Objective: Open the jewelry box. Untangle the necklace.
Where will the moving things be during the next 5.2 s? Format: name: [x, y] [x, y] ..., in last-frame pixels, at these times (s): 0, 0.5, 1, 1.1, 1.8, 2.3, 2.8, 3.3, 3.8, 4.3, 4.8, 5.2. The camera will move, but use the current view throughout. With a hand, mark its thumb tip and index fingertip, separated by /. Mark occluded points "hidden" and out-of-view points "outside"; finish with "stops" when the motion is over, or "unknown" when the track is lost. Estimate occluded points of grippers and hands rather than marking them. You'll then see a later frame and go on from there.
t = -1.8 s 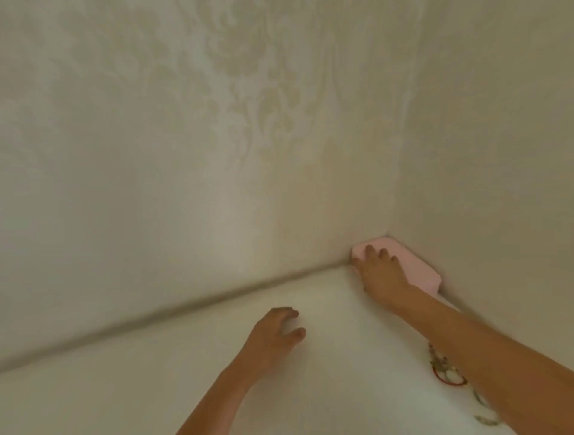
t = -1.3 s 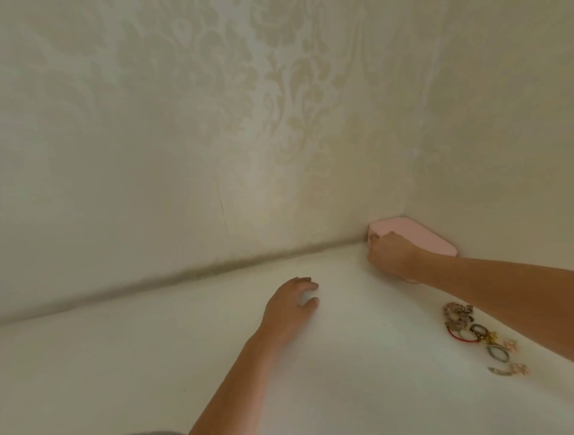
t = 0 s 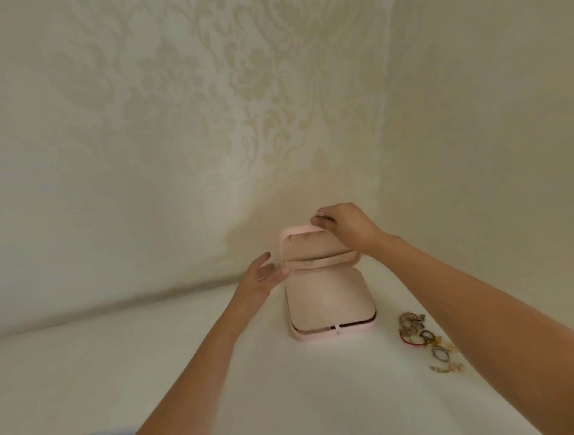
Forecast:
pink jewelry box: [326, 285] [291, 320] [292, 331] [294, 336] [279, 320] [166, 322] [130, 344] [127, 355] stops
tangled bunch of necklaces: hidden hidden hidden hidden [277, 268] [314, 298] [316, 308] [328, 312] [344, 315] [333, 316] [336, 317] [349, 321]
left hand: [292, 264]/[274, 253] [237, 288]/[261, 306] [242, 294]/[263, 321] [248, 295]/[263, 328] [228, 281]/[253, 286] [133, 284]/[141, 315] [94, 296]/[99, 316] [301, 283]/[303, 278] [331, 313]/[337, 303] [329, 308]/[329, 309] [324, 307]/[324, 307] [337, 304]/[348, 300]
right hand: [313, 218]/[324, 228] [288, 241]/[293, 241] [263, 297]/[276, 279] [266, 303]/[273, 277] [277, 257]/[272, 262] [299, 292]/[294, 289] [320, 317]/[302, 306] [320, 317]/[310, 311] [336, 293]/[333, 292] [335, 296]/[329, 289] [345, 300]/[346, 311] [339, 296]/[337, 303]

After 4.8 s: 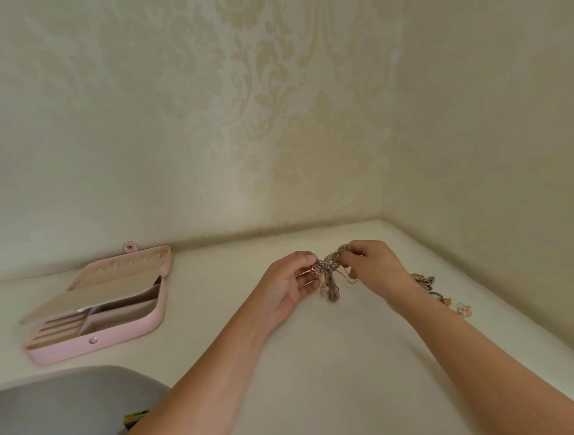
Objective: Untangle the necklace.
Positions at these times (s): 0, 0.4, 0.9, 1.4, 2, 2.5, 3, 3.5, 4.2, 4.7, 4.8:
tangled bunch of necklaces: [329, 272] [343, 275] [341, 264] [324, 262] [301, 245] [305, 279] [325, 294] [321, 292] [332, 290] [323, 280] [317, 280]
left hand: [317, 261]/[315, 259] [330, 257]/[344, 255] [333, 253]/[340, 256] [302, 229]/[298, 244] [244, 221]/[246, 237] [283, 230]/[268, 250] [329, 280]/[327, 274] [333, 282]/[330, 281] [336, 268]/[342, 271] [319, 251]/[324, 256] [324, 249]/[318, 258]
right hand: [341, 255]/[342, 267] [333, 247]/[330, 254] [358, 241]/[356, 244] [352, 241]/[367, 251] [387, 204]/[403, 266] [356, 292]/[370, 235] [343, 282]/[352, 280] [334, 273]/[333, 272] [328, 257]/[320, 261] [330, 258]/[326, 261] [326, 256]/[324, 262]

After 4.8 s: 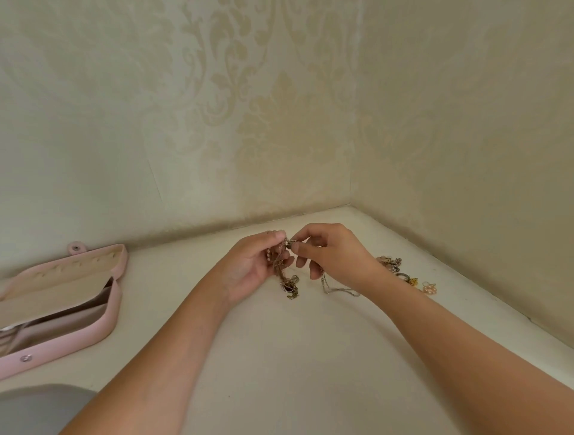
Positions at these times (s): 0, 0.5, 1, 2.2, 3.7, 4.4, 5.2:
tangled bunch of necklaces: [285, 269] [284, 269] [282, 267] [290, 274] [293, 270] [292, 276] [301, 282]
left hand: [291, 237]/[285, 246] [289, 244]/[289, 241] [291, 244]/[274, 252] [296, 249]/[289, 255] [295, 241]/[290, 249] [305, 262]/[304, 251] [294, 238]/[296, 250]
right hand: [293, 244]/[291, 250] [297, 237]/[290, 238] [313, 214]/[311, 224] [323, 208]/[320, 213] [293, 240]/[296, 243] [296, 235]/[296, 245] [307, 234]/[303, 247]

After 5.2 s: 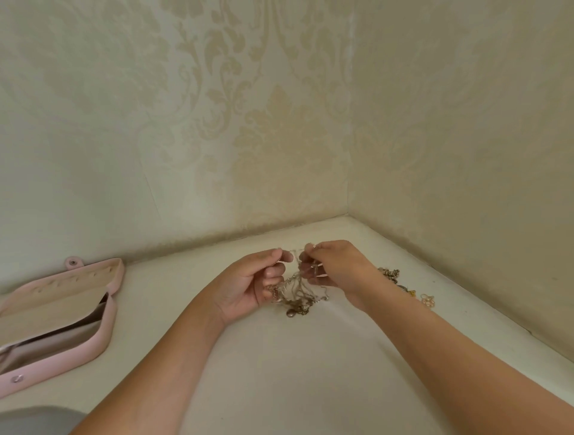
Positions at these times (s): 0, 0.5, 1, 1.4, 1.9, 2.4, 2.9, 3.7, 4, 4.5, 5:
tangled bunch of necklaces: [297, 296] [285, 302] [282, 300] [280, 304] [277, 307] [277, 301] [277, 301] [269, 285] [253, 274] [249, 286] [279, 275]
left hand: [288, 252]/[291, 264] [279, 237]/[299, 238] [275, 244]/[289, 233] [286, 274]/[302, 241] [273, 269]/[294, 239] [281, 262]/[292, 229] [288, 264]/[283, 226] [257, 250]/[251, 230] [236, 237]/[207, 212] [221, 242]/[225, 254] [284, 280]/[290, 274]
right hand: [303, 247]/[299, 260] [297, 257]/[296, 278] [314, 259]/[320, 268] [289, 294]/[295, 302] [276, 284]/[288, 301] [288, 271]/[288, 273] [290, 269]/[293, 271] [325, 221]/[322, 222] [327, 214]/[323, 213] [343, 207]/[338, 213] [360, 205]/[356, 212]

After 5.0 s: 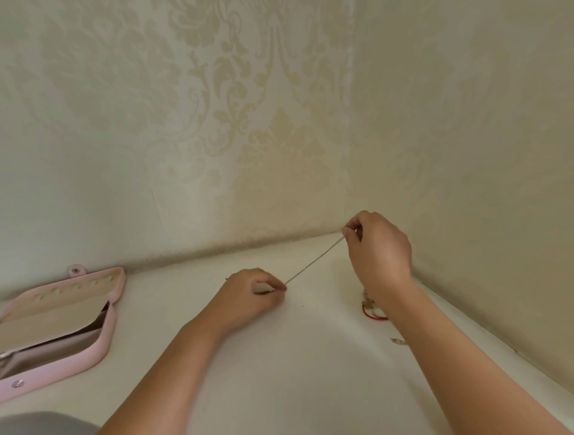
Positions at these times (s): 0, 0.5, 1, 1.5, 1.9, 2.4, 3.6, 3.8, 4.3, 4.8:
tangled bunch of necklaces: [276, 289] [248, 283] [246, 281] [276, 297] [281, 298] [280, 298] [317, 310] [314, 314] [299, 319] [297, 308]
left hand: [281, 293]/[287, 288] [251, 281]/[251, 281] [248, 282]/[246, 278] [279, 288]/[280, 287] [277, 296]/[284, 291] [291, 300]/[279, 302] [290, 284]/[295, 284] [285, 282]/[290, 286] [259, 248]/[286, 247] [262, 289]/[289, 287]
right hand: [354, 224]/[351, 229] [374, 242]/[364, 252] [371, 345]/[367, 327] [281, 292]/[283, 282] [293, 288]/[288, 283] [281, 276]/[281, 284] [286, 262]/[278, 270] [286, 260]/[281, 266] [285, 267]/[282, 278] [326, 250]/[316, 259]

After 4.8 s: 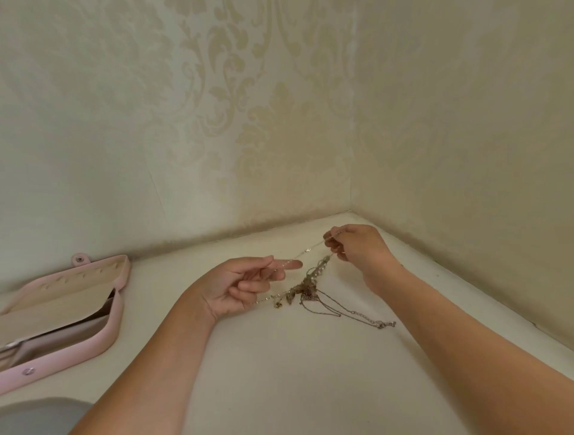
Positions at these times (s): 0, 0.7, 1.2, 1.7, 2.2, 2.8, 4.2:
tangled bunch of necklaces: [306, 289] [309, 310] [306, 305] [307, 304] [301, 296] [304, 288] [308, 286]
left hand: [270, 270]/[297, 268] [256, 252]/[257, 231] [226, 259]/[224, 244] [294, 281]/[301, 281] [279, 272]/[283, 278] [295, 273]/[297, 271] [293, 259]/[292, 258]
right hand: [334, 230]/[324, 239] [303, 261]/[302, 272] [280, 283]/[286, 281] [292, 290]/[293, 277] [293, 272]/[287, 262] [301, 259]/[297, 252] [297, 258]/[299, 253]

